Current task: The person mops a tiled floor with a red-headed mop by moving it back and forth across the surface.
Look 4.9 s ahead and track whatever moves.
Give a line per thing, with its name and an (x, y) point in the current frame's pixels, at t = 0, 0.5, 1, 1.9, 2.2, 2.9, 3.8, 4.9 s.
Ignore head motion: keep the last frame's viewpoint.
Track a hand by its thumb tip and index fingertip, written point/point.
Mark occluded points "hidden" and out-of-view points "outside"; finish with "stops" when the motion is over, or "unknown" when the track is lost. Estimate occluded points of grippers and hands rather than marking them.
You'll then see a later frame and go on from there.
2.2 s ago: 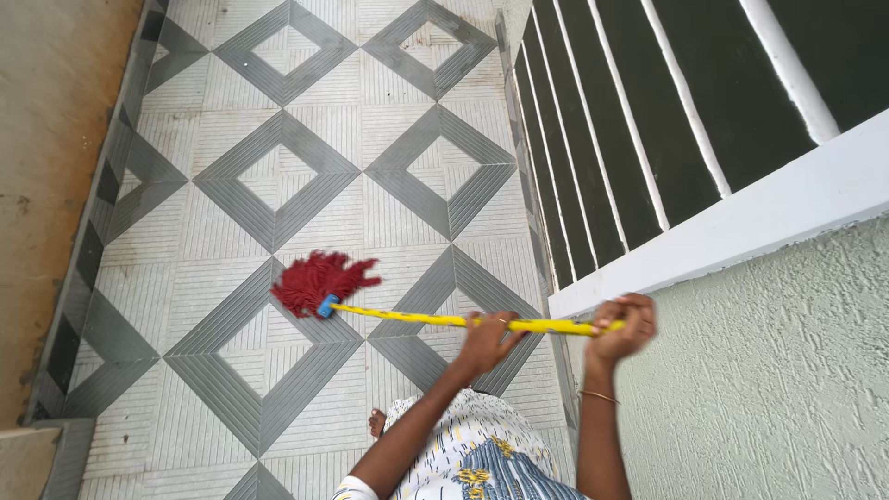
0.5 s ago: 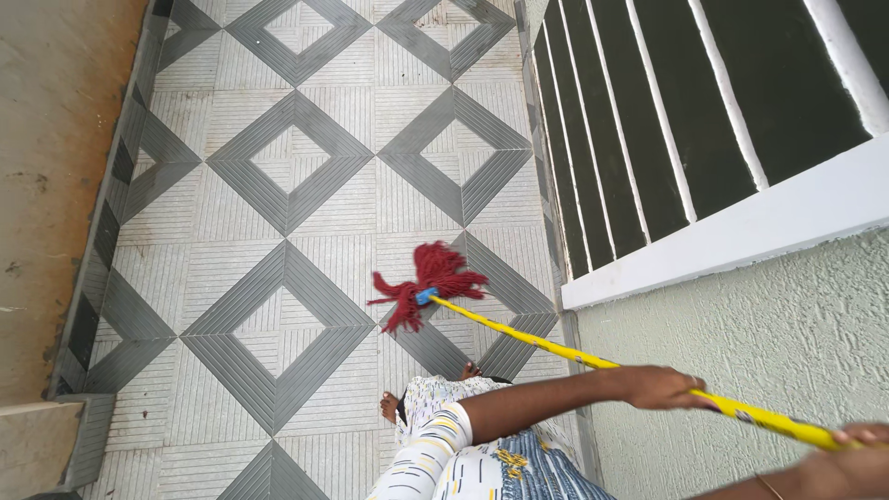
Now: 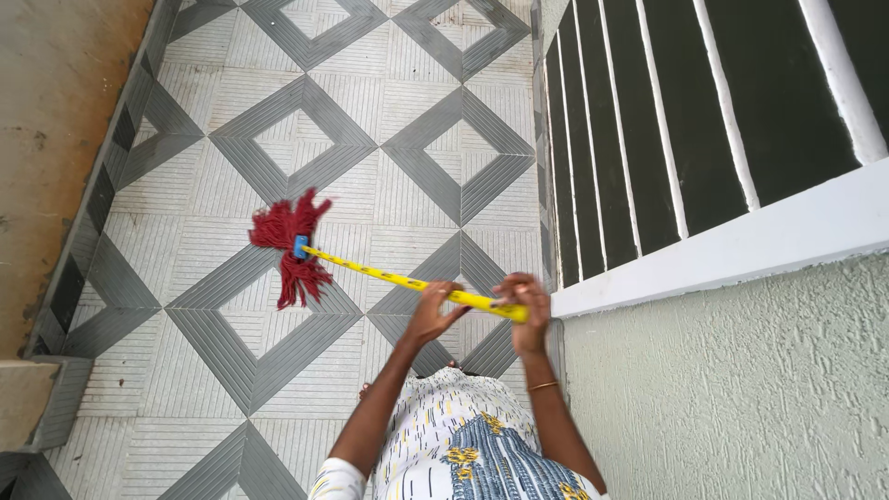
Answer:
red string mop with yellow handle: (375, 274) (337, 275) (407, 232) (420, 250) (400, 219) (374, 272) (342, 283) (342, 288)
left hand: (472, 309)/(465, 295) (425, 309)/(414, 301) (462, 271)/(459, 265) (483, 336)/(468, 345) (439, 309)/(435, 304) (464, 377)/(449, 374) (410, 362)/(403, 357) (401, 383)/(380, 394)
right hand: (522, 290)/(512, 285) (419, 345)/(422, 355) (440, 314)/(452, 325) (458, 375)/(461, 379) (407, 337)/(416, 341) (419, 391)/(417, 399) (352, 410)/(358, 410) (333, 441)/(345, 444)

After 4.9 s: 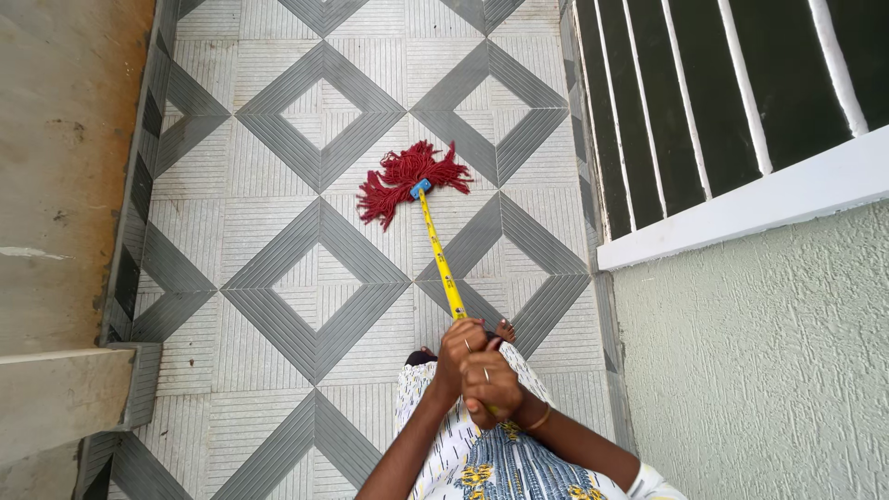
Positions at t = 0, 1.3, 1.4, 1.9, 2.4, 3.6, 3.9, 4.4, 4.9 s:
red string mop with yellow handle: (439, 253) (431, 205) (435, 211) (440, 244) (438, 238) (439, 251) (432, 220) (450, 259) (432, 203)
left hand: (502, 340)/(482, 352) (479, 279)/(467, 287) (484, 280)/(469, 288) (499, 333)/(484, 338) (489, 306)/(472, 315) (488, 347)/(483, 343) (479, 306)/(472, 306) (507, 384)/(513, 356) (466, 301)/(475, 287)
right hand: (464, 395)/(471, 398) (449, 307)/(460, 313) (457, 306)/(465, 313) (470, 371)/(479, 377) (454, 337)/(464, 345) (456, 389)/(463, 390) (438, 340)/(448, 343) (491, 399)/(494, 400) (446, 315)/(454, 320)

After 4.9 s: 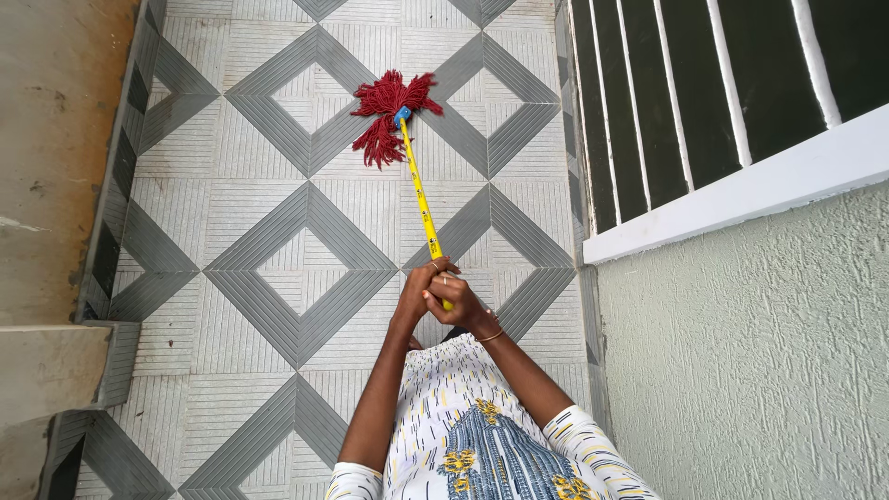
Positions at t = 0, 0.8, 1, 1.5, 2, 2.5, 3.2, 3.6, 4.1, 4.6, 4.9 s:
red string mop with yellow handle: (418, 182) (421, 187) (420, 201) (425, 215) (425, 226) (414, 184) (422, 216) (415, 189) (422, 214) (418, 212) (423, 224)
left hand: (448, 281)/(458, 268) (457, 282)/(461, 273) (458, 285)/(463, 274) (474, 313)/(478, 299) (476, 311)/(478, 301) (457, 274)/(464, 269) (469, 316)/(472, 301) (456, 268)/(461, 260) (480, 309)/(484, 296) (467, 299)/(470, 285) (482, 317)/(488, 307)
right hand: (428, 294)/(435, 299) (438, 295)/(447, 301) (437, 294)/(438, 298) (456, 336)/(459, 337) (452, 335)/(455, 341) (438, 296)/(444, 301) (454, 339)/(457, 343) (434, 284)/(435, 287) (459, 330)/(469, 333) (436, 321)/(446, 322) (459, 337)/(466, 340)

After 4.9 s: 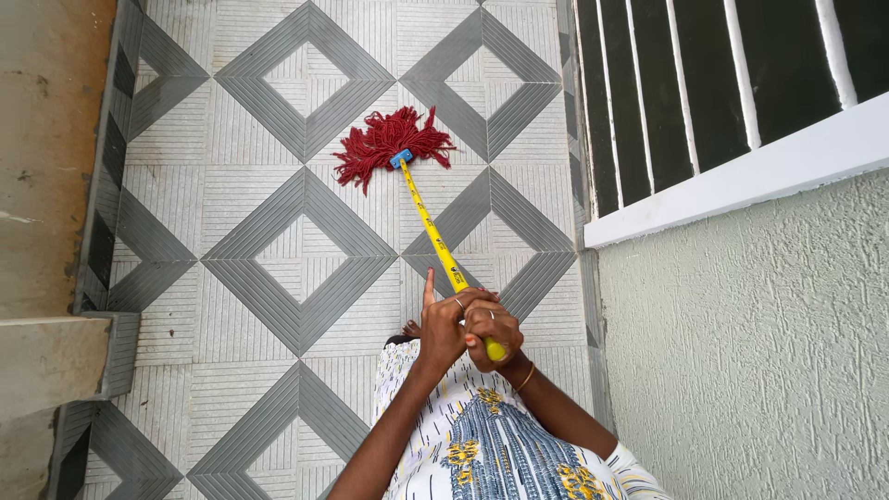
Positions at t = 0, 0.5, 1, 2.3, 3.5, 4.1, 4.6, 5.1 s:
red string mop with yellow handle: (425, 217) (412, 182) (418, 205) (413, 189) (418, 226) (406, 173) (419, 207) (411, 174)
left hand: (486, 309)/(492, 300) (446, 262)/(456, 249) (461, 294)/(465, 279) (449, 288)/(456, 252) (467, 333)/(461, 307) (441, 268)/(438, 249) (471, 325)/(473, 294) (459, 266)/(453, 239)
right hand: (464, 331)/(471, 334) (426, 286)/(431, 283) (433, 337)/(439, 325) (442, 289)/(441, 268) (435, 345)/(450, 318) (422, 286)/(427, 261) (448, 334)/(461, 306) (434, 280)/(444, 255)

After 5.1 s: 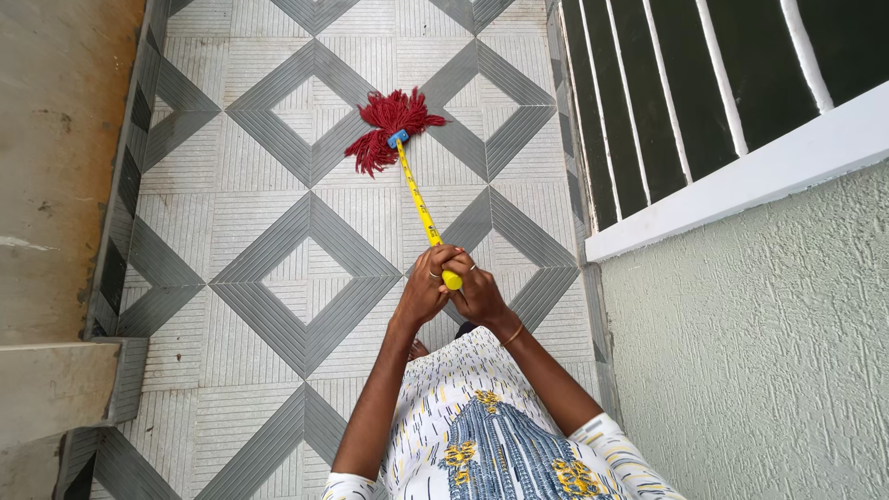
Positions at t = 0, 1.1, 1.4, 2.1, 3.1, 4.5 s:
red string mop with yellow handle: (414, 189) (424, 221) (417, 229) (418, 226) (422, 226) (413, 193)
left hand: (462, 277)/(455, 250) (477, 307)/(460, 280) (467, 337)/(449, 317) (465, 320)/(455, 299) (478, 320)/(466, 297) (461, 305)/(450, 278)
right hand: (438, 291)/(447, 266) (446, 327)/(454, 299) (439, 372)/(445, 339) (435, 363)/(436, 325) (446, 356)/(448, 318) (434, 324)/(442, 304)

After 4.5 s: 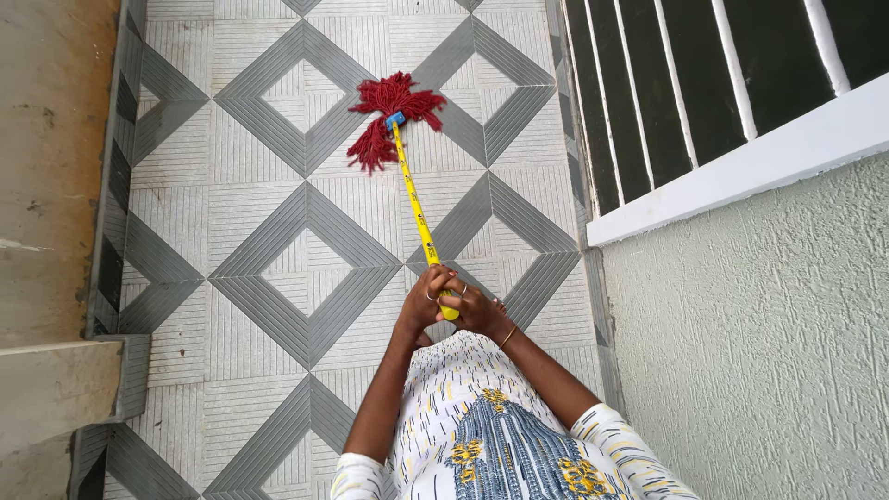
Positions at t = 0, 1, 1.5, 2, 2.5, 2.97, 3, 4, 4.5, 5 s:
red string mop with yellow handle: (411, 189) (410, 183) (417, 224) (413, 190) (420, 221) (420, 204) (423, 210) (429, 210) (422, 197) (424, 216)
left hand: (463, 302)/(452, 275) (470, 279)/(454, 257) (475, 319)/(463, 305) (475, 284)/(456, 259) (481, 319)/(467, 303) (480, 287)/(462, 260) (482, 292)/(463, 264) (485, 294)/(472, 268) (477, 301)/(462, 276) (484, 313)/(462, 285)
right hand: (437, 322)/(444, 302) (436, 300)/(447, 288) (446, 367)/(457, 342) (437, 303)/(446, 285) (454, 363)/(463, 337) (442, 311)/(450, 288) (444, 314)/(452, 291) (457, 319)/(465, 296) (448, 325)/(457, 304) (451, 344)/(456, 313)

